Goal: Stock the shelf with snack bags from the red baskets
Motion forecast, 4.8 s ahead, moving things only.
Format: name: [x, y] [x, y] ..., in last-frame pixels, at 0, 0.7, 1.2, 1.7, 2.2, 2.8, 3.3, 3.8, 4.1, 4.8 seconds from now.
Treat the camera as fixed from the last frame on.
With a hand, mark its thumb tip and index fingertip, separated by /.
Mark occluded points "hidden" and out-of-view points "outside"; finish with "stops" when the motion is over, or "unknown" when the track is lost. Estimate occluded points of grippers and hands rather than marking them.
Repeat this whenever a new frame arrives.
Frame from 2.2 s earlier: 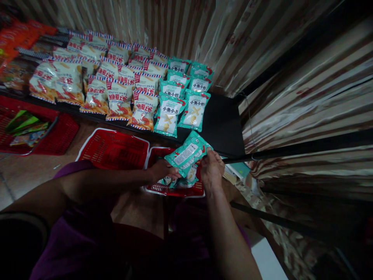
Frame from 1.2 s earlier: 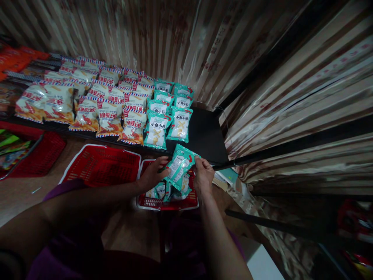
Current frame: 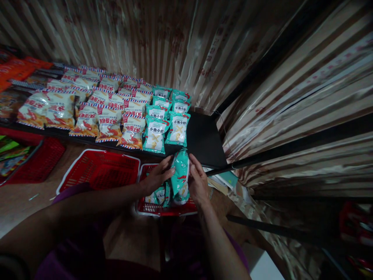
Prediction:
teal and white snack bag: [180, 171] [181, 168] [172, 174] [175, 182] [179, 179] [178, 164] [177, 160] [184, 155] [191, 143] [184, 137]
left hand: [176, 169]/[175, 156] [172, 163]/[174, 161] [167, 158]/[164, 167] [172, 163]/[170, 168] [180, 184]/[181, 177] [178, 171]/[176, 166] [177, 166]/[178, 159] [181, 165]/[175, 149] [180, 158]/[178, 142] [176, 156]/[179, 139]
right hand: [192, 165]/[190, 155] [183, 167]/[186, 158] [179, 168]/[177, 163] [185, 166]/[183, 167] [192, 164]/[189, 166] [194, 165]/[186, 161] [184, 168]/[184, 161] [188, 165]/[190, 158] [193, 154]/[197, 147] [187, 147]/[191, 141]

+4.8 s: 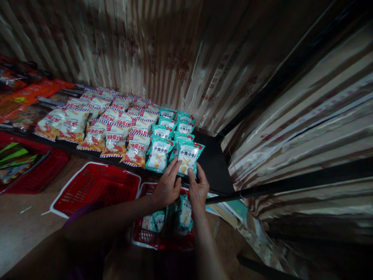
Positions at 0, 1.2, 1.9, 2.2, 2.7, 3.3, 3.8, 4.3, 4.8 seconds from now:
teal and white snack bag: [187, 159] [185, 156] [185, 153] [184, 153] [184, 153] [182, 152] [182, 152] [182, 152] [181, 149]
left hand: [178, 179]/[182, 160] [175, 180]/[181, 161] [176, 177]/[181, 159] [177, 177]/[181, 160] [169, 176]/[179, 163] [160, 169]/[167, 156] [159, 167]/[167, 154] stops
right hand: [190, 169]/[195, 162] [183, 164]/[191, 157] [183, 161]/[190, 155] [183, 161]/[195, 154] [182, 163]/[190, 151] [173, 162]/[182, 150] [173, 161]/[181, 150] stops

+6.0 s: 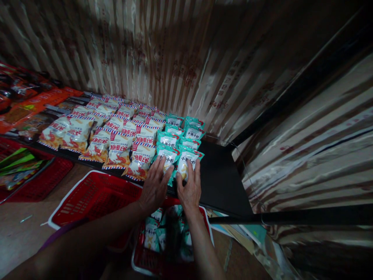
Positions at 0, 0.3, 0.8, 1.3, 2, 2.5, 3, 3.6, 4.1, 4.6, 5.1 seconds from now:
left hand: [164, 180]/[174, 167] [164, 180]/[174, 168] [164, 180]/[173, 166] [164, 179]/[174, 166] [164, 180]/[174, 168] [165, 183]/[174, 170] [163, 184]/[171, 169] [160, 183]/[166, 170] [147, 170]/[148, 155] [145, 167]/[145, 153] [141, 163]/[143, 149]

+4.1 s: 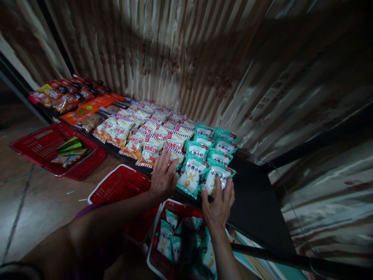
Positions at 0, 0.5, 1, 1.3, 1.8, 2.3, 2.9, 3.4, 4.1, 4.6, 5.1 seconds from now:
left hand: [176, 175]/[180, 161] [173, 171]/[176, 159] [171, 167]/[175, 155] [173, 168]/[176, 156] [174, 169]/[175, 155] [174, 169]/[175, 156] [175, 169]/[175, 155] [175, 170]/[174, 156] [177, 175]/[175, 158] [192, 240]/[206, 238] unknown
right hand: [204, 188]/[217, 176] [203, 187]/[217, 176] [204, 187]/[217, 176] [203, 187]/[217, 176] [203, 187]/[217, 176] [203, 187]/[216, 176] [203, 187]/[216, 175] [204, 188]/[217, 176] [205, 191]/[220, 179] [224, 212]/[228, 196] [196, 229]/[192, 220]

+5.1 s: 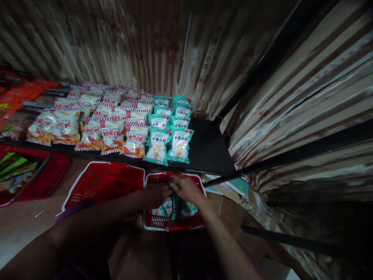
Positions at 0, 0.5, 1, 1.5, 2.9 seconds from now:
right hand: [173, 185]/[169, 181] [172, 193]/[167, 193] [182, 188]/[176, 189] [199, 167]/[197, 157] [183, 146]/[196, 135]

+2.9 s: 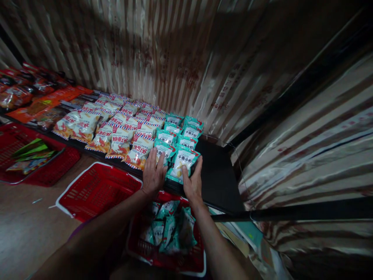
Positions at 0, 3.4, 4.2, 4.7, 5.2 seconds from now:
right hand: [184, 166]/[200, 157] [187, 212]/[183, 215] [187, 211]/[179, 211] [173, 224]/[174, 208] [179, 217]/[179, 211]

